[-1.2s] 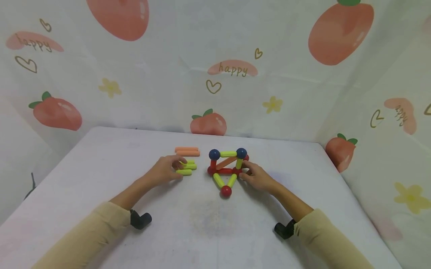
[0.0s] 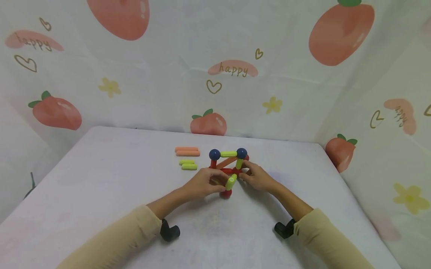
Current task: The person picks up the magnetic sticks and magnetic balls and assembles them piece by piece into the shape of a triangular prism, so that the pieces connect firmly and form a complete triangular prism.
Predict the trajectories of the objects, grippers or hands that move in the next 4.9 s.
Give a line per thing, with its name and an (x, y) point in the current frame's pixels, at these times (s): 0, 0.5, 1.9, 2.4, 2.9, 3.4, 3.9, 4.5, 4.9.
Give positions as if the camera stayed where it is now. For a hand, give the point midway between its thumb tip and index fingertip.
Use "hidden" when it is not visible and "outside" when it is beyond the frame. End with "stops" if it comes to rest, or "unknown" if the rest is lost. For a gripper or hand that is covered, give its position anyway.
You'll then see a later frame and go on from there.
red magnetic ball: (246, 158) (246, 158) (249, 150) (242, 160) (231, 174) stops
left hand: (226, 185) (209, 173) (211, 171) (212, 171) (212, 171) (211, 171) (211, 170) (184, 150) (183, 153)
right hand: (235, 171) (236, 172) (247, 151) (241, 161) (229, 176) (241, 172) (233, 170) stops

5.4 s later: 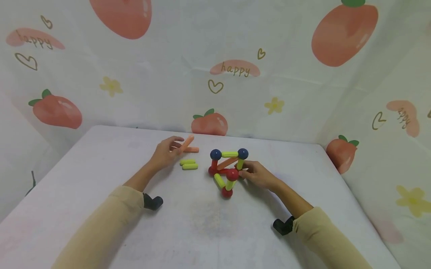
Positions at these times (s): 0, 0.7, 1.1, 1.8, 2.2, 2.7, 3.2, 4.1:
short lime green magnetic stick: (190, 167) (190, 167) (190, 167) (190, 167) (190, 167) (188, 167) (206, 164) (224, 164)
long orange magnetic stick: (186, 144) (207, 168) (219, 174) stops
left hand: (181, 146) (208, 170) (218, 173) (205, 165) (187, 160) (186, 167) (200, 158) (214, 157)

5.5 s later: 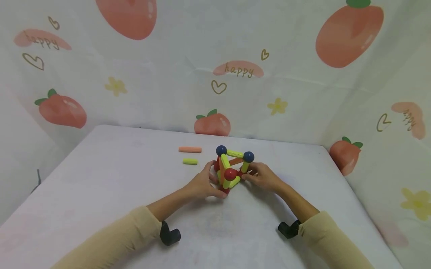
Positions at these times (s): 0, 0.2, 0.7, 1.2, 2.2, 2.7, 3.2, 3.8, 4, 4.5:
short lime green magnetic stick: (226, 184) (224, 183) (220, 169) stops
short lime green magnetic stick: (226, 162) (226, 160) (229, 152) stops
long orange magnetic stick: (221, 173) (221, 170) (225, 166) (228, 162) (228, 162) (228, 162) (228, 162) hidden hidden hidden
long orange magnetic stick: (190, 149) (190, 149) (190, 149) (190, 149) (191, 149) (195, 160) (219, 177) (228, 175) (230, 174) (232, 172)
red magnetic ball: (230, 175) (227, 173) (222, 160) stops
left hand: (220, 178) (220, 177) (215, 167) (206, 159) (178, 146) (180, 153) (204, 170) (215, 169) (218, 168) (219, 158)

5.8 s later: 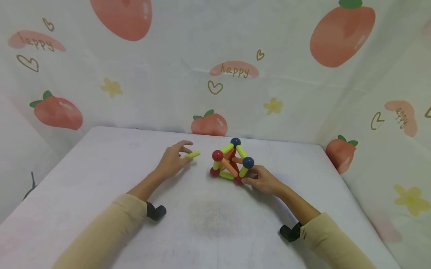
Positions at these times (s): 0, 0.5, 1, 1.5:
short lime green magnetic stick: (193, 155) (231, 160) stops
left hand: (190, 151) (230, 157) (235, 160) (230, 157)

